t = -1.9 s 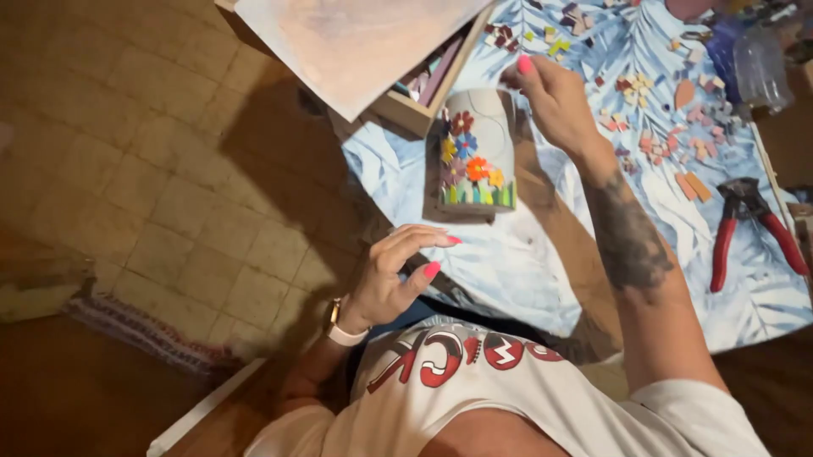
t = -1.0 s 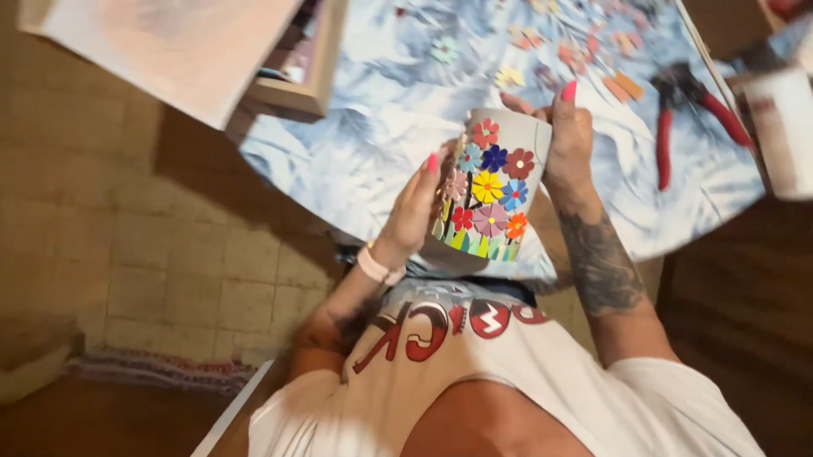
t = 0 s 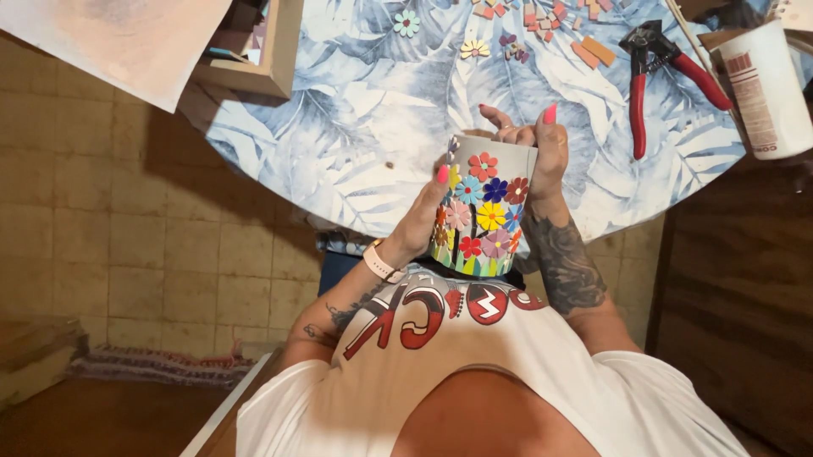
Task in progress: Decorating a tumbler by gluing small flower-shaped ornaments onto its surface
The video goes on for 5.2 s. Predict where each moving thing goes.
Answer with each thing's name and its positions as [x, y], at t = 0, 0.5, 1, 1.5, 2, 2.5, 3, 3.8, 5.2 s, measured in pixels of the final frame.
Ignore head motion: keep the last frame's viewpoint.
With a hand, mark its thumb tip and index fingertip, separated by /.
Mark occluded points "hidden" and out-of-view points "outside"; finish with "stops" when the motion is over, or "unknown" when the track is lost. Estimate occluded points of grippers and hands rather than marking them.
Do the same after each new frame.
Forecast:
gray tumbler with mosaic flowers: [481, 206] [485, 204] [476, 186] [450, 178] [456, 192] stops
white glue bottle with brown nozzle: [766, 93] [766, 93] [766, 93] [766, 93] [764, 82] [808, 129] [699, 152] [654, 150] [562, 160]
left hand: [450, 176]/[493, 161] [455, 173]/[489, 166] [462, 157]/[452, 132] [421, 158]/[446, 123] [432, 177]/[430, 139] [437, 172]/[432, 144] [427, 175]/[429, 144] [424, 172]/[435, 152] [425, 174]/[448, 163]
right hand: [556, 109]/[522, 168] [556, 112]/[527, 168] [536, 76]/[518, 140] outside/[516, 10] [736, 130]/[790, 101] [792, 115]/[793, 110] [658, 79]/[661, 60] [615, 106]/[621, 62] [561, 200]/[568, 117]

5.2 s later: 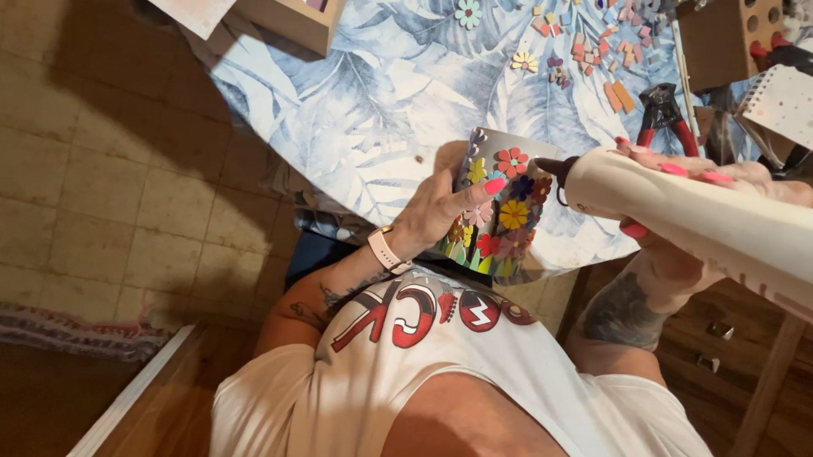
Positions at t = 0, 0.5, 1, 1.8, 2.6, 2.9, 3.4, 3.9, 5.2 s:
gray tumbler with mosaic flowers: [502, 204] [502, 205] [498, 203] [501, 205] [499, 205] [495, 208] [501, 202] [507, 189] [504, 182]
white glue bottle with brown nozzle: [696, 218] [698, 228] [708, 216] [702, 213] [720, 194] [779, 191] [718, 154] [703, 150] [703, 150]
small dark red round tile: [469, 13] [469, 13] [469, 13] [469, 13] [469, 13] [469, 13] [469, 13] [469, 13] outside
left hand: [497, 186]/[499, 174] [500, 184]/[484, 154] [514, 186]/[495, 160] [513, 186]/[490, 158] [495, 188]/[499, 161] [490, 192]/[478, 154] [494, 184]/[483, 144] [499, 168]/[489, 132] [489, 161]/[495, 137]
right hand: [631, 243]/[698, 174] [666, 250]/[710, 186] [728, 245]/[717, 179] [738, 246]/[710, 172] [740, 227]/[764, 176] [797, 199]/[768, 167] [685, 181]/[746, 153] [512, 20]/[510, 6] outside

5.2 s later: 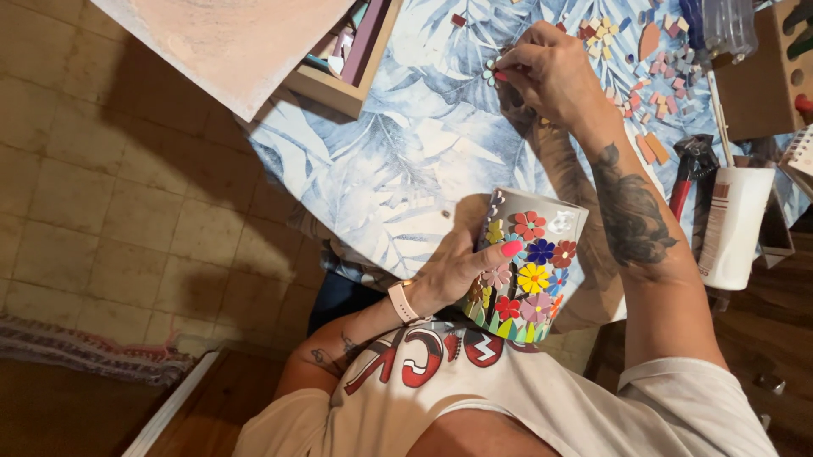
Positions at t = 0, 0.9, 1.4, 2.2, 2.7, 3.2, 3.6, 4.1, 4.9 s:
small dark red round tile: [494, 71] [570, 235] [563, 234] [560, 234] [560, 235] [560, 236] stops
mint green petal tile: hidden hidden hidden hidden hidden hidden [488, 81] [511, 137] [554, 241]
left hand: [510, 253]/[515, 215] [516, 261]/[501, 214] [515, 262]/[502, 213] [513, 263]/[498, 217] [515, 257]/[500, 213] [511, 263]/[499, 214] [512, 264]/[510, 223] [517, 261]/[498, 215] [518, 262]/[524, 234]
right hand: [502, 73]/[501, 61] [579, 244]/[580, 226] [574, 237]/[575, 221] [606, 271]/[595, 224] [578, 303]/[559, 232] [501, 94]/[499, 82] [495, 87]/[496, 89] [563, 246]/[592, 231] [582, 314]/[563, 255]

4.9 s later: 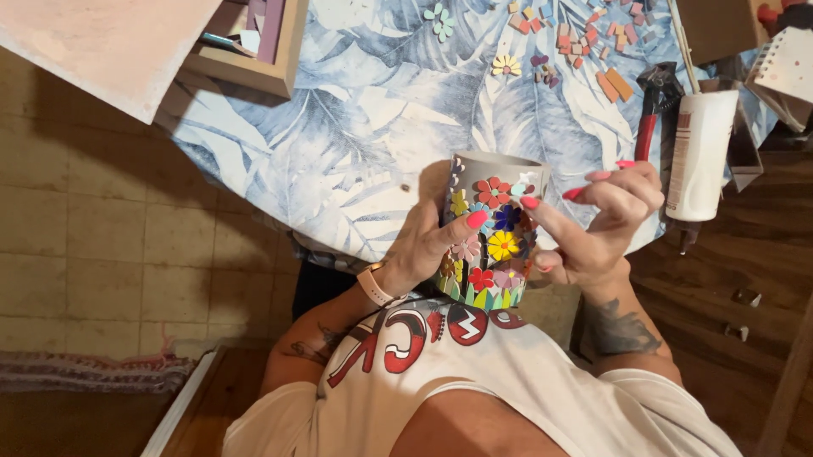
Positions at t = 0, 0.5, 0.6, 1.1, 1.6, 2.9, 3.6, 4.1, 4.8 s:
white glue bottle with brown nozzle: [701, 157] [701, 157] [701, 157] [701, 157] [701, 157] [698, 150] [751, 262] [727, 250] [712, 257]
mint green petal tile: hidden hidden hidden [435, 29] [546, 131] hidden hidden hidden hidden
left hand: [481, 220]/[489, 188] [480, 220]/[478, 176] [480, 221]/[480, 181] [478, 225]/[464, 174] [477, 223]/[478, 183] [483, 216]/[479, 177] [471, 229]/[471, 193] [475, 222]/[480, 223] [476, 222]/[481, 225]
right hand: [551, 266]/[528, 204] [577, 205]/[555, 160] [568, 106]/[551, 91] [437, 37]/[442, 25] [535, 128]/[541, 132] [674, 180]/[737, 172] [706, 309]/[774, 222] [707, 284]/[701, 212] [662, 280]/[679, 211]

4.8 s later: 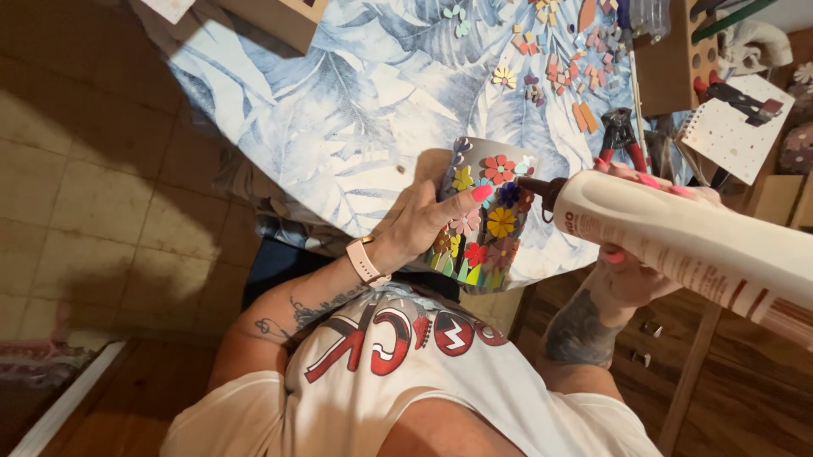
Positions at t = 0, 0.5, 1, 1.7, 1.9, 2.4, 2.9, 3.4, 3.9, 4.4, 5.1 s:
white glue bottle with brown nozzle: [690, 241] [691, 247] [702, 260] [683, 268] [681, 270] [679, 271] [675, 267] [668, 264] [665, 260] [659, 262] [697, 214]
mint green petal tile: [521, 169] [520, 169] [519, 171] [521, 181] [520, 180] [522, 184] [520, 179] [519, 181] [517, 176] [514, 177] [503, 172]
left hand: [486, 192]/[480, 204] [486, 195]/[473, 180] [483, 197]/[487, 182] [489, 208]/[463, 165] [486, 206]/[465, 167] [487, 208]/[476, 173] [488, 208]/[461, 163] [492, 206]/[468, 163] [494, 199]/[474, 158] [487, 203]/[465, 158] [482, 201]/[481, 166]
right hand: [661, 248]/[673, 194] [687, 253]/[675, 200] [668, 290]/[694, 214] [638, 247]/[712, 285] [635, 250]/[707, 291] [633, 244]/[713, 289] [633, 245]/[705, 292] [626, 236]/[691, 291] [625, 234]/[685, 282] [619, 234]/[684, 276] [670, 244]/[717, 219]

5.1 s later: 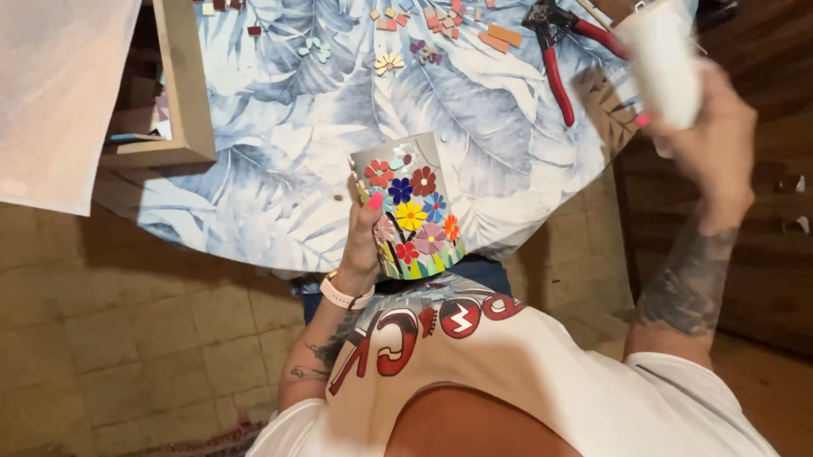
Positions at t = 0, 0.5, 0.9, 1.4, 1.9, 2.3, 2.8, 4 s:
gray tumbler with mosaic flowers: [408, 207] [405, 207] [397, 205] [388, 200] [395, 203] [398, 205] [385, 204] [388, 204]
white glue bottle with brown nozzle: [664, 66] [605, 74] stops
mint green petal tile: [447, 136] [447, 136] [440, 128] [424, 155] [405, 165] stops
left hand: [384, 203]/[381, 169] [380, 191]/[378, 153] [372, 181]/[369, 152] [370, 175]/[361, 142] [371, 184]/[366, 157] [374, 189]/[365, 163] [364, 187]/[361, 151] [364, 184]/[360, 153]
right hand: [645, 118]/[684, 60] [467, 129]/[473, 115] [440, 132]/[443, 123] [423, 161]/[431, 149] [406, 165]/[411, 159] [408, 165]/[411, 162] [405, 165]/[407, 158] [403, 164]/[415, 155]

